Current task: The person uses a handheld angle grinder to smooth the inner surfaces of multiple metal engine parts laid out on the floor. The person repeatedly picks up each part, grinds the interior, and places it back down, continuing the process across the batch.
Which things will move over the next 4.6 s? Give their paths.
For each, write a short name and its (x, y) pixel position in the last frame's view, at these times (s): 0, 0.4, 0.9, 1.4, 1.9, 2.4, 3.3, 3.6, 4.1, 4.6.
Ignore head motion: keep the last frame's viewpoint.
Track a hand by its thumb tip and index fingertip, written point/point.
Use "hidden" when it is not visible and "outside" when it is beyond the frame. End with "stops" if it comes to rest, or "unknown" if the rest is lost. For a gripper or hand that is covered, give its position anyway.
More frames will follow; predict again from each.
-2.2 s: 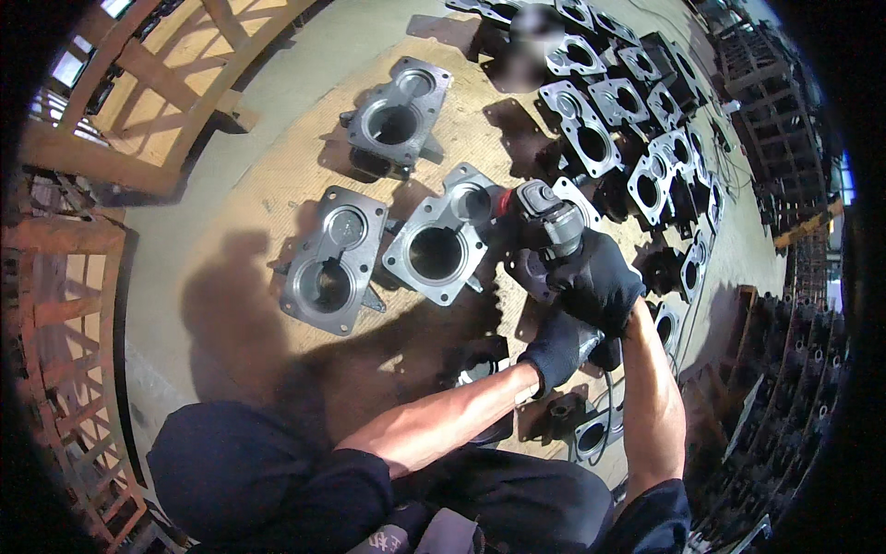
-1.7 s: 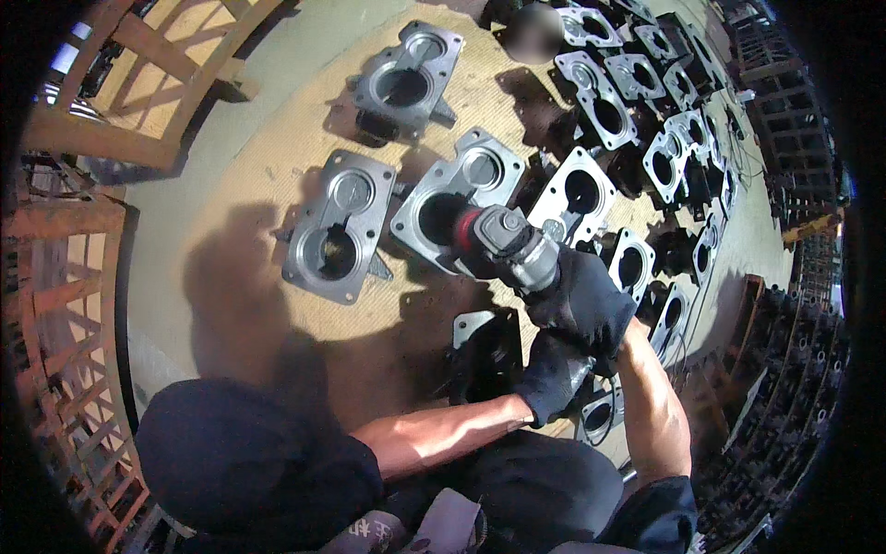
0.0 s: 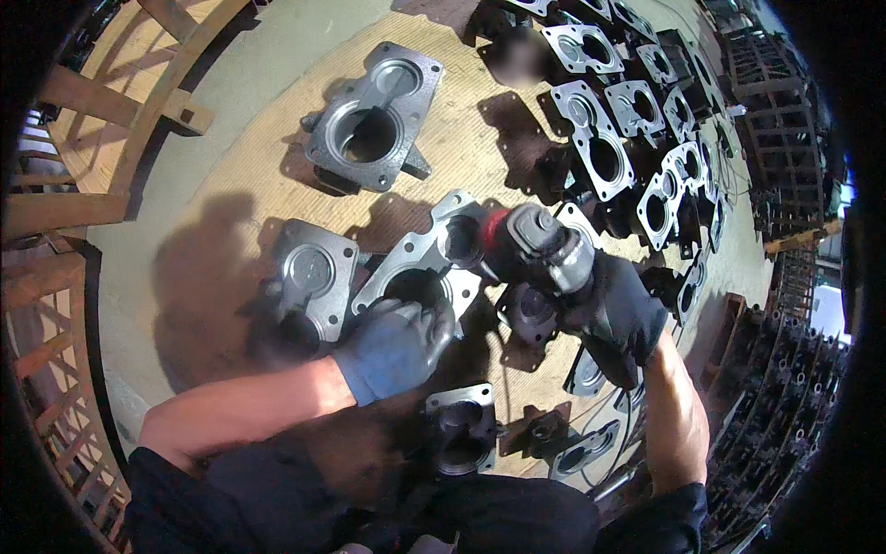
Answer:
angle grinder with red wire brush: (565, 266) (549, 244) (542, 248) (545, 235) (524, 239) (546, 244) (539, 224) (531, 238) (574, 234) (569, 295)
right hand: (560, 317)/(555, 272) (542, 302)/(537, 249) (543, 294)/(546, 243) (539, 284)/(543, 241) (525, 292)/(525, 238) (545, 291)/(542, 242) (533, 270)/(524, 221) (532, 283)/(531, 233) (552, 272)/(551, 238) (560, 340)/(557, 295)

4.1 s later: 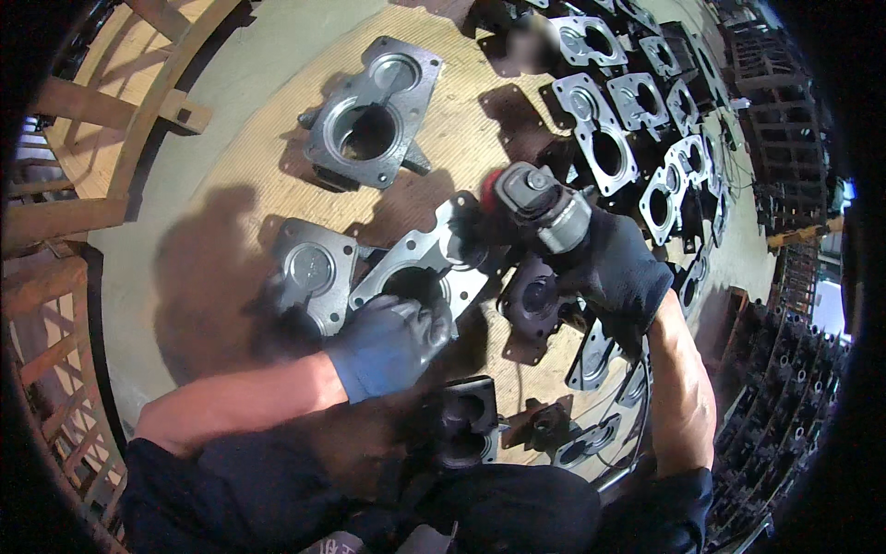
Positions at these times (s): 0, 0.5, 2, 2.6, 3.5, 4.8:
angle grinder with red wire brush: (565, 229) (561, 290) (523, 285) (581, 280) (551, 241) (539, 251)
left hand: (418, 347)/(432, 313) (413, 343)/(428, 307) (421, 350)/(433, 315) (571, 410)/(557, 371) (584, 336)/(591, 301) (574, 354)/(573, 328)
right hand: (544, 268)/(542, 233) (553, 335)/(549, 290) (521, 338)/(524, 280) (562, 325)/(566, 273) (527, 280)/(533, 252) (518, 293)/(516, 269)

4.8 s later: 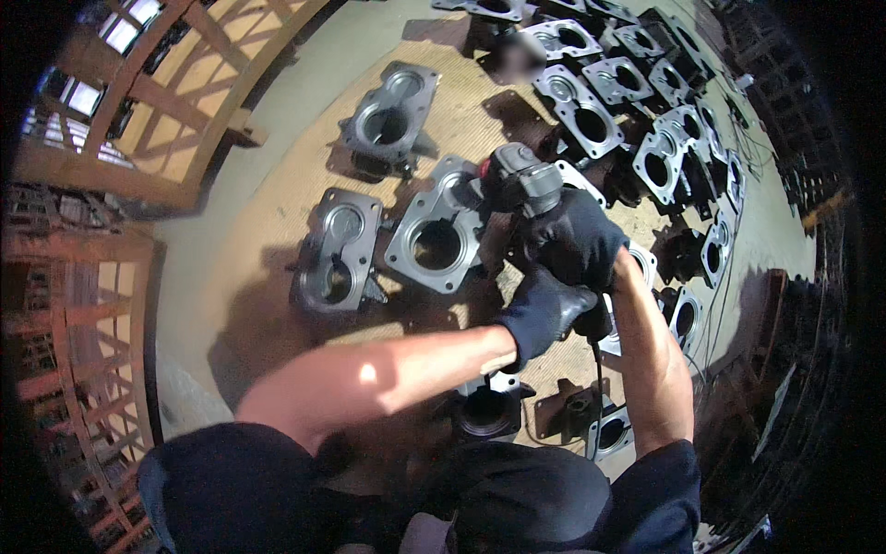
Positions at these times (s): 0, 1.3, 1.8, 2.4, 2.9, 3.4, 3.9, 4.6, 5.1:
angle grinder with red wire brush: (544, 208) (528, 269) (531, 242) (490, 260) (462, 248) (445, 226) (521, 217) (490, 211) (372, 252)
gray metal engine casting: (336, 252) (336, 252) (336, 252) (336, 252) (336, 252) (336, 252) (336, 252) (347, 255) (285, 254)
left hand: (593, 304)/(591, 284) (571, 359)/(575, 340) (587, 344)/(587, 309) (558, 345)/(551, 328) (546, 322)/(533, 295) (525, 304)/(522, 294) (423, 340)/(423, 334) (342, 264)/(329, 252) (360, 357)/(359, 340)
right hand: (530, 247)/(527, 227) (513, 308)/(518, 284) (530, 288)/(526, 275) (479, 307)/(476, 279) (435, 295)/(447, 262) (421, 268)/(428, 241) (502, 268)/(510, 245) (475, 290)/(488, 249) (361, 295)/(375, 271)

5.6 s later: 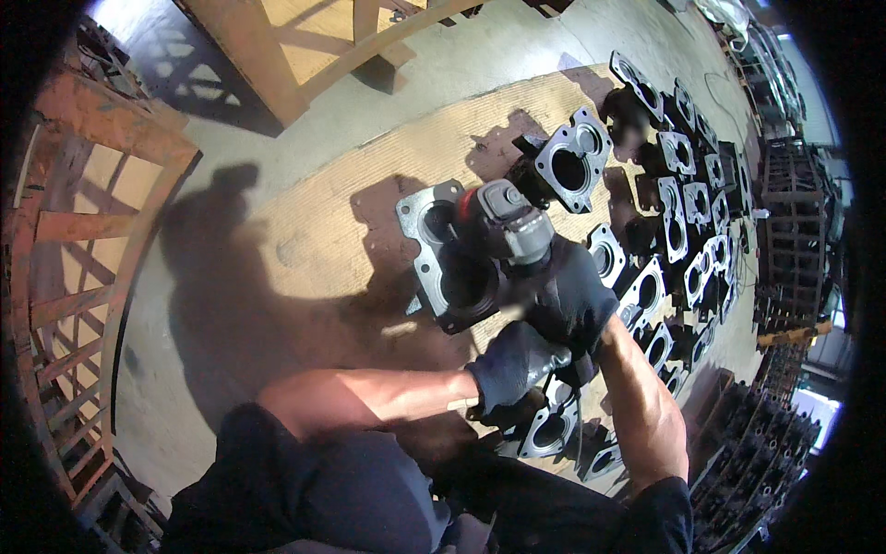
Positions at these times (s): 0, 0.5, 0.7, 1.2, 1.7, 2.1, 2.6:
angle grinder with red wire brush: (530, 249) (550, 282) (531, 242) (531, 260) (538, 261) (540, 253) (527, 232)
left hand: (569, 352)/(573, 342) (589, 379)/(596, 361) (573, 348)/(579, 335) (580, 362)/(589, 339) (578, 363)/(589, 338) (583, 358)/(592, 331) (585, 345)/(595, 316)
right hand: (512, 282)/(516, 257) (538, 322)/(534, 305) (526, 280)/(524, 252) (532, 294)/(530, 275) (516, 295)/(523, 269) (519, 290)/(527, 264) (519, 269)/(527, 242)

